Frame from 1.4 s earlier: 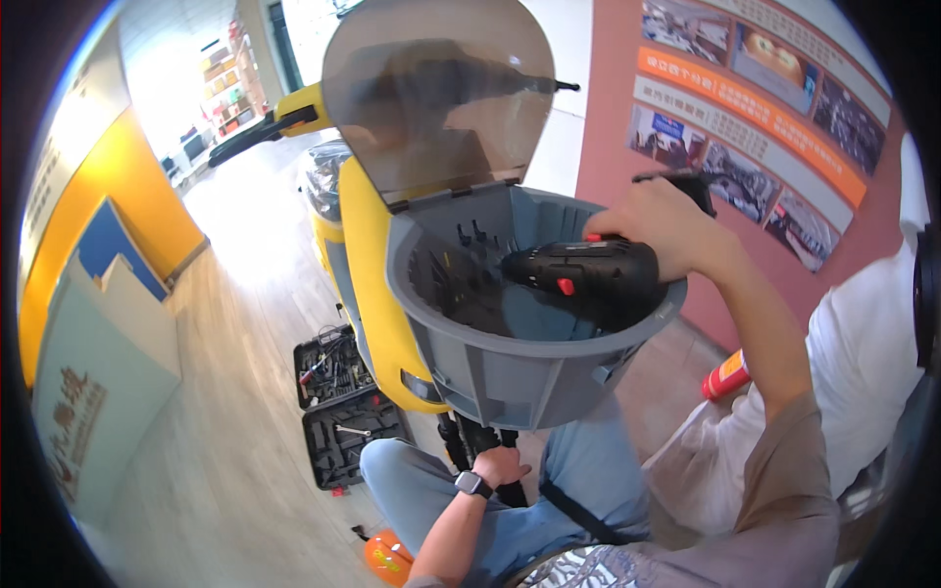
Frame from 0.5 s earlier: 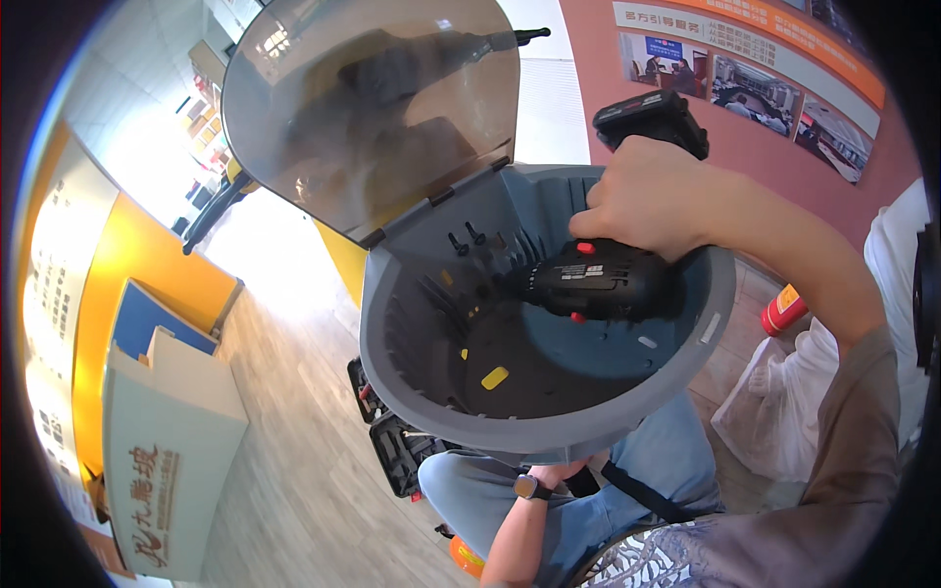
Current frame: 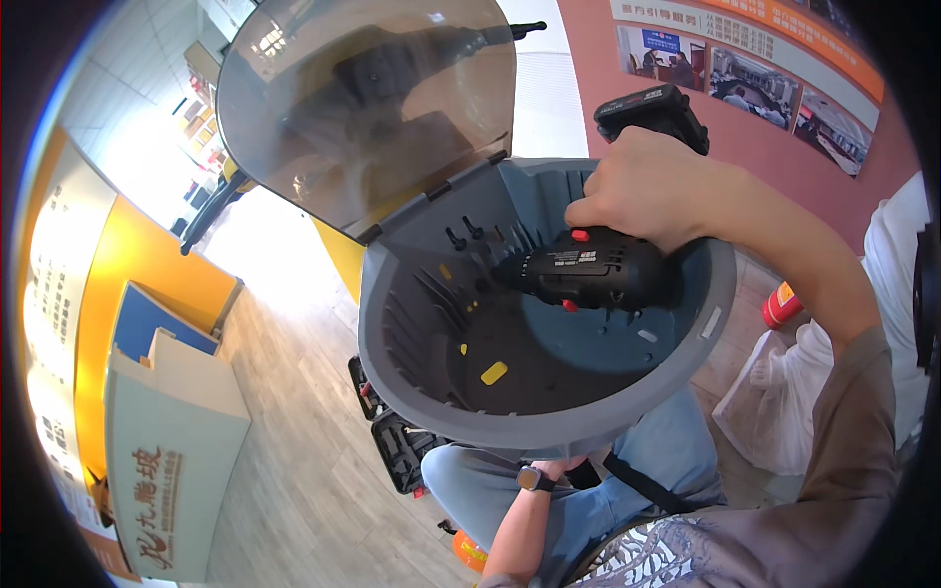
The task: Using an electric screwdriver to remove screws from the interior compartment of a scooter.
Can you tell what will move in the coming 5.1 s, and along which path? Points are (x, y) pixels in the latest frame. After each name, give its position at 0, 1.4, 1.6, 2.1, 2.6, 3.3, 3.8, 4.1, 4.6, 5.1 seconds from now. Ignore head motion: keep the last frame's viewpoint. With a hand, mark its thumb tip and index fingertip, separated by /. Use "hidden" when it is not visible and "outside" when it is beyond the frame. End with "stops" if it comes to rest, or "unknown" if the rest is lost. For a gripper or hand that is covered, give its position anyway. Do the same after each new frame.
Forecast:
left hand: (593, 447)/(584, 430) (594, 444)/(578, 440) (595, 444)/(579, 438) (595, 445)/(585, 423) (595, 445)/(586, 423) (595, 444)/(578, 433) (598, 560)/(560, 554) (469, 435)/(431, 358) (433, 445)/(445, 383) (495, 419)/(465, 372)
right hand: (630, 237)/(604, 219) (627, 247)/(607, 224) (626, 246)/(608, 224) (625, 244)/(612, 225) (631, 243)/(609, 224) (633, 245)/(606, 226) (626, 250)/(604, 225) (630, 253)/(606, 229) stops

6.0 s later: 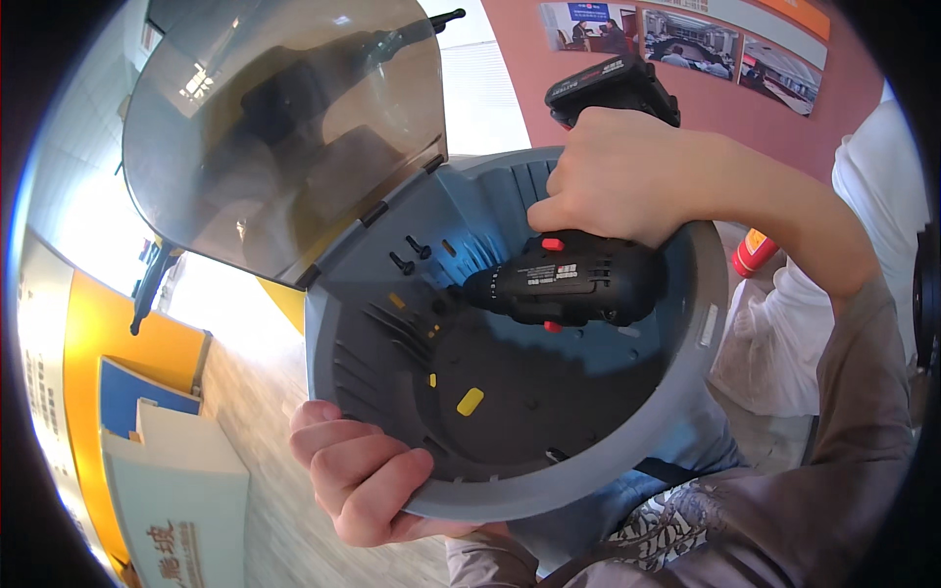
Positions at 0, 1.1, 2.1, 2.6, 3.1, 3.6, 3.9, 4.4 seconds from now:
left hand: (493, 487)/(413, 459) (463, 479)/(416, 471) (469, 491)/(415, 471) (474, 486)/(417, 472) (524, 495)/(421, 467) (469, 476)/(420, 468) (484, 482)/(417, 472) (527, 502)/(429, 467)

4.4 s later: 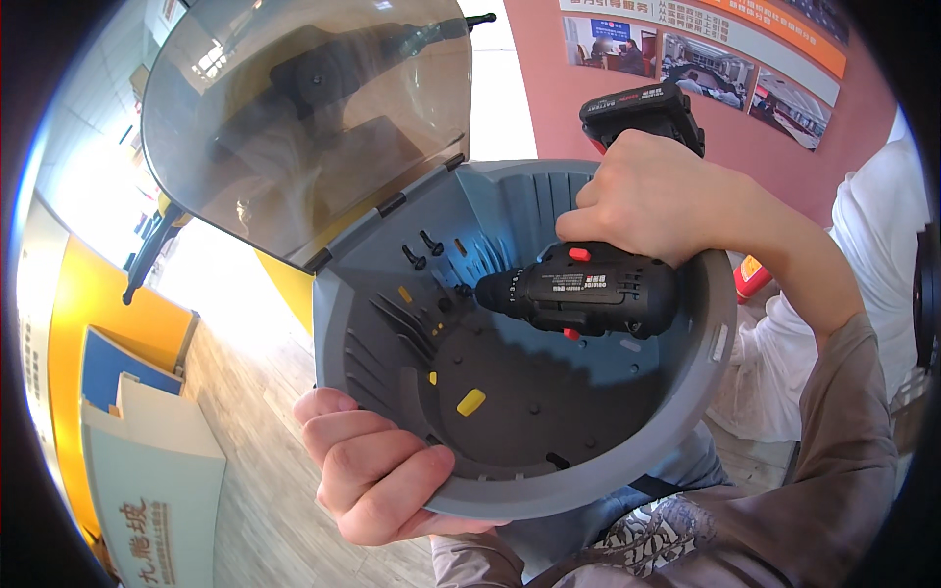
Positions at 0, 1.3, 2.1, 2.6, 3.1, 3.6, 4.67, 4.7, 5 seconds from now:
black cordless drill: (604, 281) (605, 279) (607, 277) (607, 276) (607, 275) (622, 278) (581, 297) stops
left hand: (538, 499)/(441, 460) (526, 489)/(437, 463) (521, 489)/(440, 467) (539, 499)/(448, 456) (536, 498)/(446, 453) (531, 520)/(427, 464) (490, 484)/(425, 461) stops
right hand: (628, 242)/(597, 228) (628, 254)/(598, 233) (631, 254)/(599, 230) (632, 240)/(595, 227) (633, 248)/(598, 231) (656, 246)/(611, 231) (606, 250)/(569, 240) (609, 247)/(573, 236) (600, 251)/(570, 239)

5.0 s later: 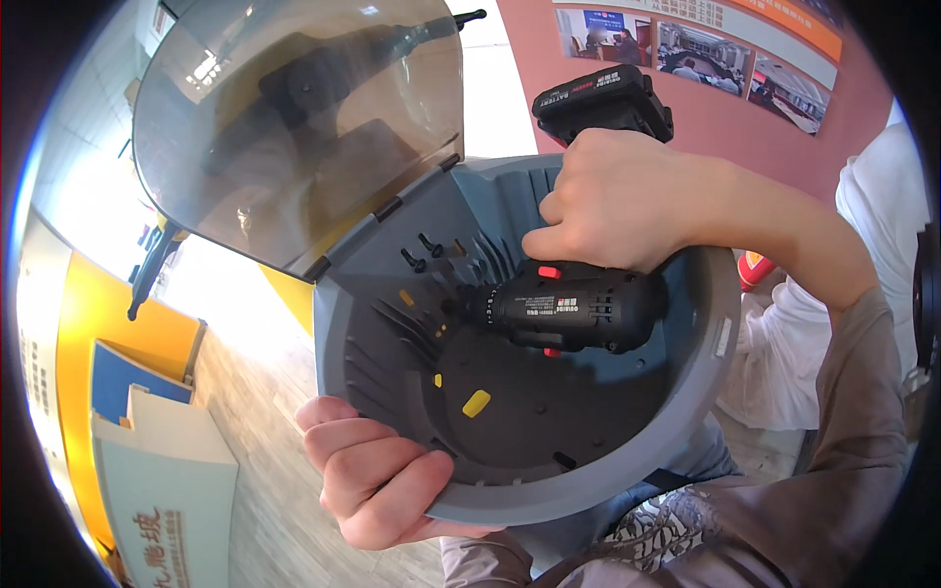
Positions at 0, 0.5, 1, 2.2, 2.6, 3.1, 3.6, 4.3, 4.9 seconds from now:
left hand: (488, 485)/(432, 471) (534, 500)/(440, 463) (531, 505)/(442, 468) (519, 505)/(426, 469) (538, 509)/(438, 465) stops

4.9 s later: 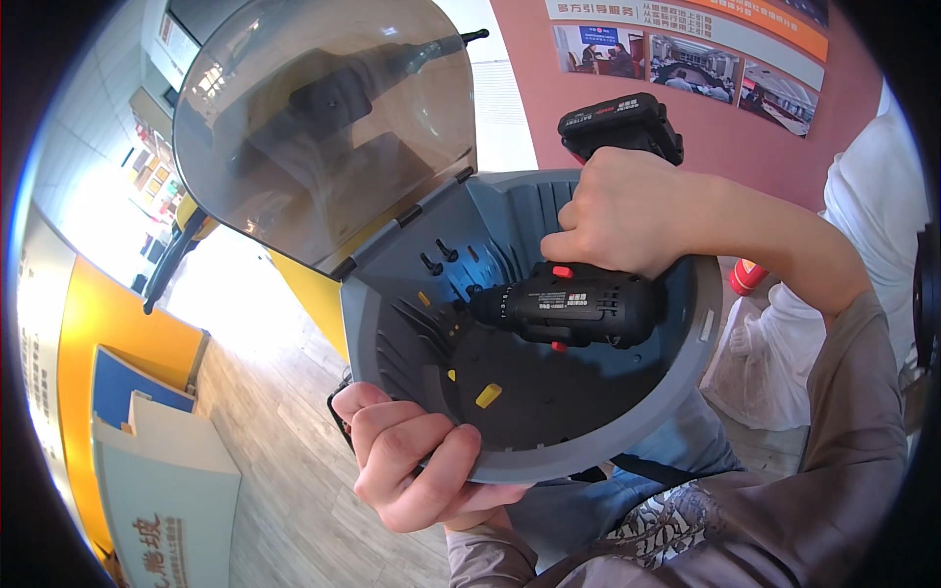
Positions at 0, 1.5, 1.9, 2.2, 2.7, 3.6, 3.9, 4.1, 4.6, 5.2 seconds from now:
black cordless drill: (588, 297) (594, 294) (594, 295) (595, 295) (597, 297) (686, 260) (706, 247) (707, 240) (692, 220) (701, 231)
gray scooter basket with tinted lid: (529, 353) (525, 353) (523, 354) (525, 355) (524, 355) (524, 355) (542, 343) stops
left hand: (555, 484)/(460, 435) (548, 488)/(453, 439) (546, 488)/(450, 439) (535, 477)/(463, 435) (545, 489)/(451, 436) (555, 482)/(481, 453) (572, 471)/(507, 451) (585, 485)/(512, 454) (565, 463)/(505, 450) (575, 465)/(540, 464)
right hand: (603, 254)/(582, 240) (609, 252)/(587, 240) (614, 251)/(587, 240) (613, 254)/(589, 240) (613, 256)/(592, 242) (692, 230)/(658, 204) (706, 240)/(690, 200) (702, 242)/(688, 197) (679, 233)/(675, 196) (691, 243)/(686, 206)

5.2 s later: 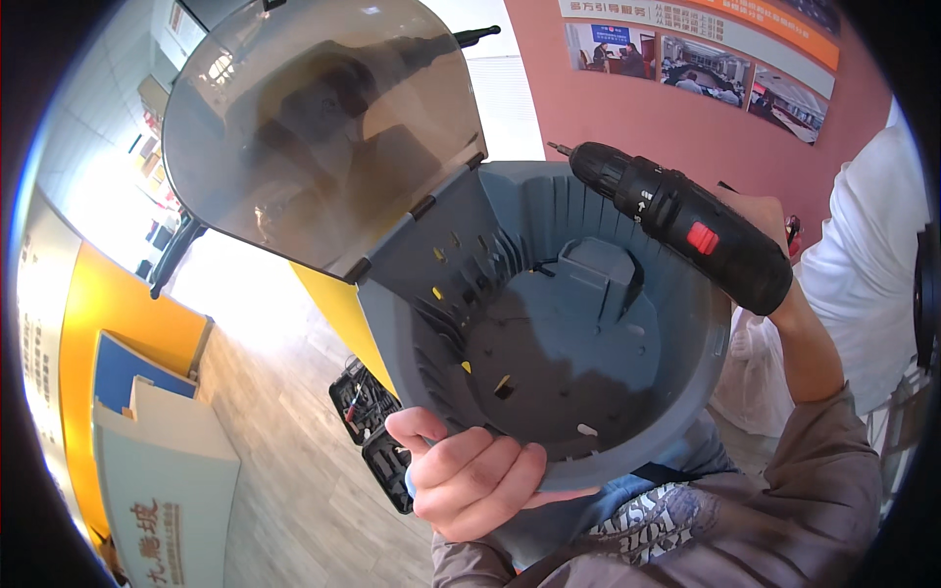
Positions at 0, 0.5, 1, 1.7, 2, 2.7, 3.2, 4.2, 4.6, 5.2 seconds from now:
black cordless drill: (703, 232) (627, 275) (614, 283) (610, 287) (617, 287) (613, 286) (611, 288) (617, 286) (621, 279) (621, 276)
gray scooter basket with tinted lid: (543, 331) (533, 340) (521, 344) stops
left hand: (571, 458)/(536, 455) (565, 453)/(504, 435) stops
right hand: (693, 244)/(689, 207) (642, 251)/(603, 237) (625, 249)/(584, 242) (613, 254)/(586, 242) (627, 249)/(594, 241) (616, 250)/(588, 240) (618, 252)/(593, 241) (623, 252)/(598, 238) (637, 250)/(603, 236) (627, 257)/(610, 239)

